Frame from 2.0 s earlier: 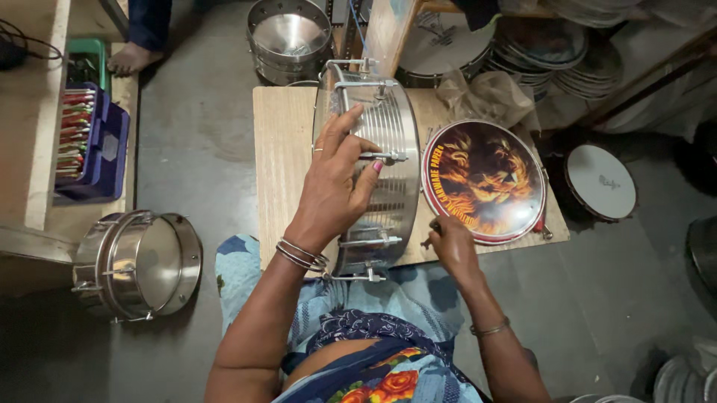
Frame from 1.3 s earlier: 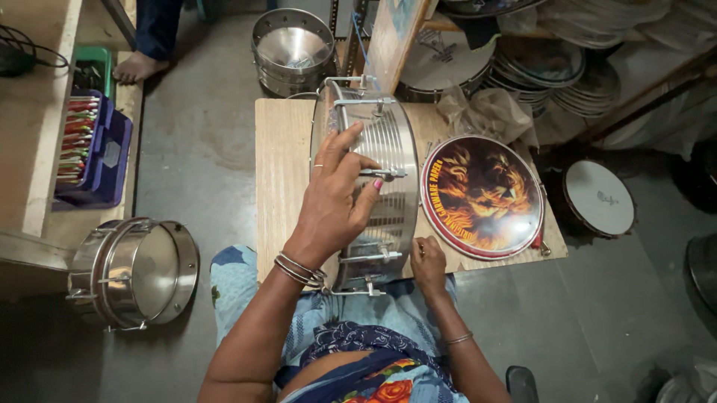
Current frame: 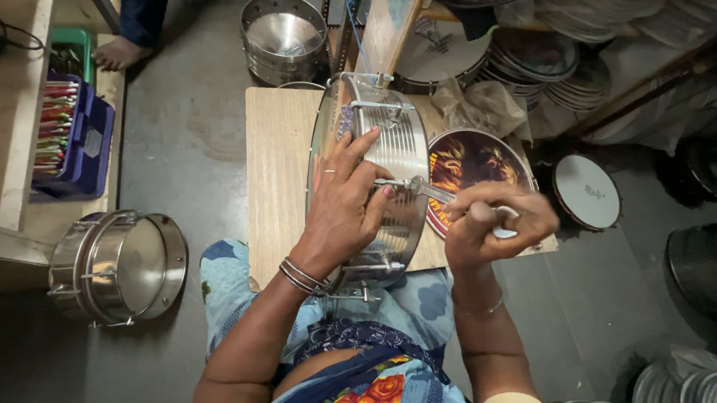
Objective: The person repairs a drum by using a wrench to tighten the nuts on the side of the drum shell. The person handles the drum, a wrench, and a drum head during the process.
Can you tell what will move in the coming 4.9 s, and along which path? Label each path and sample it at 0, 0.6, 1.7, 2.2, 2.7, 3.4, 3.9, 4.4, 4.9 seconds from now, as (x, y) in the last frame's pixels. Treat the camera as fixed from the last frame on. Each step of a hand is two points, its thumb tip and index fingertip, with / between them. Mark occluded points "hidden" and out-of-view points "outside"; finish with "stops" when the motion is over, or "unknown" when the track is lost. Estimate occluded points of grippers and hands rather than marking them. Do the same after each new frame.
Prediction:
steel open-ended wrench: (462, 201) (457, 168) (455, 196) (438, 133) (459, 204) (456, 136) (459, 197) (453, 180) (453, 222)
left hand: (386, 192)/(384, 179) (389, 196)/(390, 184) (379, 179)/(383, 170) (385, 183)/(390, 171) (386, 188)/(389, 179) (393, 180)/(397, 167) (383, 178)/(387, 168) (386, 180)/(390, 165) (374, 208)/(376, 196)
right hand: (484, 200)/(516, 190) (474, 134)/(483, 127) (474, 204)/(490, 194) (442, 87)/(446, 79) (475, 188)/(487, 188) (464, 90)/(468, 83) (473, 183)/(488, 180) (461, 159)/(475, 156) (470, 185)/(486, 187)

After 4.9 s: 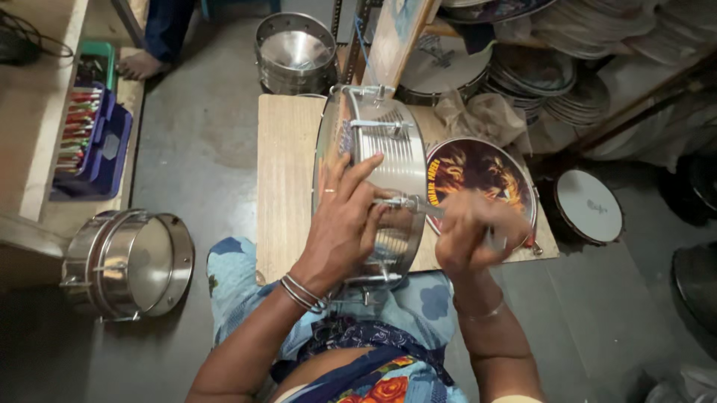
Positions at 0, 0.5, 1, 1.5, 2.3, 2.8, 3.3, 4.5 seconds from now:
steel open-ended wrench: (457, 219) (475, 143) (453, 147) (436, 96) (498, 94) (445, 153) (449, 101) (450, 108)
left hand: (381, 207)/(383, 196) (379, 226)/(380, 215) (387, 223)/(389, 213) (389, 220)/(391, 209) (387, 218)/(388, 208) (386, 212)/(389, 200) (393, 207)/(395, 197) (391, 202)/(394, 192)
right hand: (473, 184)/(489, 186) (498, 117)/(501, 107) (454, 130)/(465, 122) (425, 44)/(426, 47) (531, 47)/(525, 45) (446, 144)/(460, 141) (451, 63)/(455, 53) (455, 71)/(461, 62)

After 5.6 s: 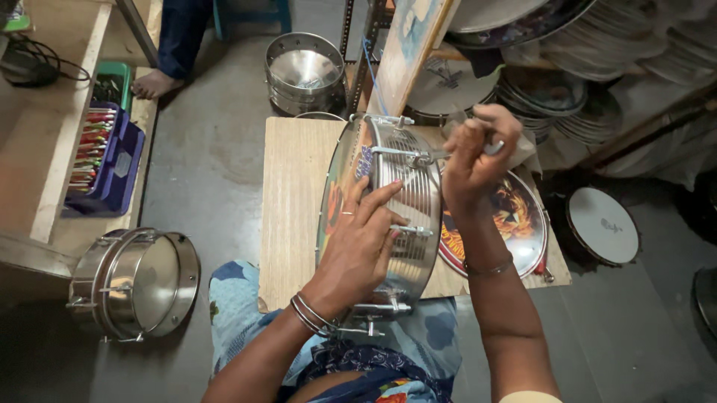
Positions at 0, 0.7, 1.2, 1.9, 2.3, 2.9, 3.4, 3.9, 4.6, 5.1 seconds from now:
steel drum with colourful printed head: (380, 219) (377, 217) (376, 227) (376, 223) (377, 223) (380, 219) (376, 211) (364, 226) (369, 217) (367, 213)
steel open-ended wrench: (464, 152) (452, 120) (488, 132) (438, 138) (437, 113) (496, 227) (469, 266) (488, 240) (459, 238) (454, 224)
left hand: (395, 234)/(399, 224) (395, 228)/(400, 213) (392, 229)/(394, 219) (395, 221)/(401, 209) (394, 216)/(399, 206) (381, 261)/(376, 222) (351, 267)/(349, 257) (357, 217)/(347, 204) (386, 222)/(377, 211) (387, 226)/(387, 212)
right hand: (472, 126)/(480, 117) (450, 80)/(454, 74) (506, 98)/(509, 86) (433, 108)/(444, 98) (433, 71)/(435, 66) (513, 195)/(505, 199) (488, 243)/(481, 238) (506, 230)/(515, 201) (470, 229)/(487, 229) (454, 210)/(471, 207)

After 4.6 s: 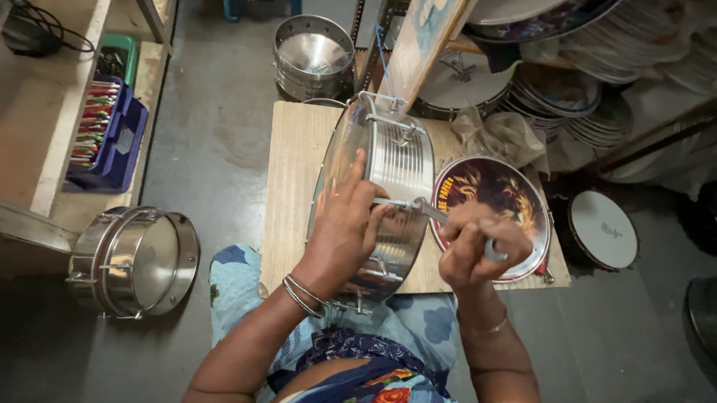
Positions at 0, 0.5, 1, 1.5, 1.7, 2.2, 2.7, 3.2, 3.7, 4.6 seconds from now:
steel drum with colourful printed head: (371, 201) (369, 198) (372, 200) (375, 199) (377, 198) (378, 194) (372, 206) (382, 182) (378, 177) (375, 169)
steel open-ended wrench: (459, 226) (455, 212) (447, 162) (463, 210) (457, 217) (440, 157) (484, 226) (496, 233) (453, 229) (459, 158)
left hand: (387, 208)/(379, 196) (388, 212)/(388, 198) (387, 213)/(389, 199) (381, 205)/(380, 194) (384, 206)/(384, 195) (388, 203)/(391, 191) (363, 274)/(361, 254) (401, 218)/(389, 207) (405, 197)/(391, 187) (400, 178)/(391, 172)
right hand: (471, 218)/(488, 219) (456, 198)/(473, 195) (450, 127)/(455, 113) (482, 185)/(500, 193) (464, 199)/(481, 204) (439, 118)/(444, 100) (494, 194)/(506, 191) (519, 210)/(530, 211) (457, 219)/(474, 226) (462, 132)/(472, 122)

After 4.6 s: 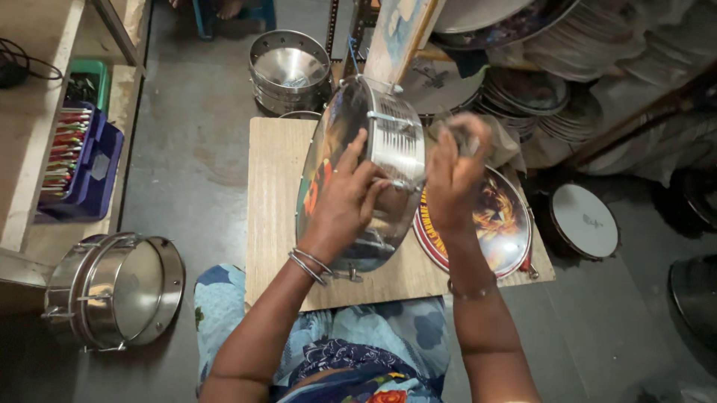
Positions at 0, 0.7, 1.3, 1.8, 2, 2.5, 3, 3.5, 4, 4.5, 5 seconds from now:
steel open-ended wrench: (443, 160) (446, 204) (437, 163) (446, 167) (432, 160) (442, 200) (441, 174) (483, 149) (444, 185) (432, 142) (441, 196)
left hand: (387, 184)/(378, 178) (386, 193)/(376, 186) (385, 186)/(376, 177) (378, 193)/(369, 186) (383, 200)/(373, 192) (378, 187)/(368, 180) (383, 188)/(371, 180) (382, 190)/(374, 183) (383, 190)/(373, 181) (384, 192)/(375, 184) (378, 187)/(372, 178)
right hand: (444, 135)/(453, 125) (457, 183)/(469, 180) (447, 131)/(457, 124) (459, 126)/(462, 120) (437, 113)/(434, 111) (462, 180)/(469, 182) (443, 146)/(454, 135) (503, 114)/(506, 105) (462, 165)/(478, 155) (412, 104)/(414, 97) (444, 182)/(461, 178)

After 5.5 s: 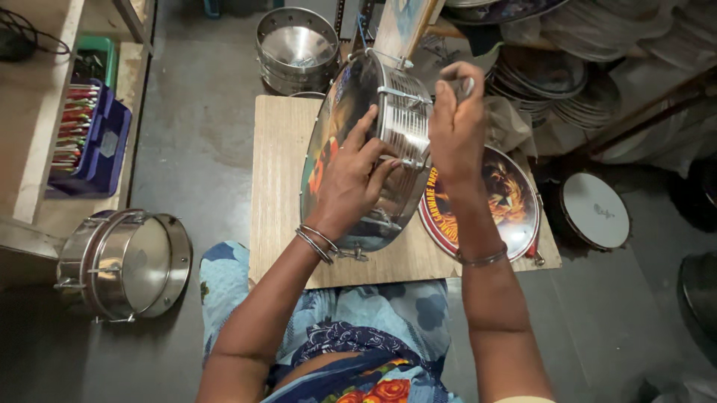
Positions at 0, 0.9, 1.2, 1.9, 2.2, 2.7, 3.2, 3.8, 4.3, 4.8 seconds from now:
steel drum with colourful printed head: (367, 152) (364, 147) (363, 146) (358, 149) (357, 146) (360, 148) (360, 158) (395, 205) (357, 217) (345, 186)
steel open-ended wrench: (446, 123) (438, 163) (443, 134) (450, 145) (443, 142) (441, 120) (422, 99) (473, 163) (452, 202) (466, 204)
left hand: (397, 161)/(389, 154) (382, 148)/(375, 140) (388, 147)/(382, 143) (380, 141)/(373, 134) (379, 140)/(371, 134) (388, 156)/(383, 150) (384, 191)/(375, 178) (383, 251)/(380, 236) (357, 235)/(347, 220) (352, 179)/(340, 169)
right hand: (442, 83)/(448, 72) (439, 150)/(451, 148) (447, 104)/(457, 96) (463, 123)/(470, 119) (453, 121)/(463, 114) (440, 84)/(447, 71) (412, 71)/(423, 57) (463, 122)/(467, 120) (474, 175)/(468, 170) (477, 187)/(495, 179)

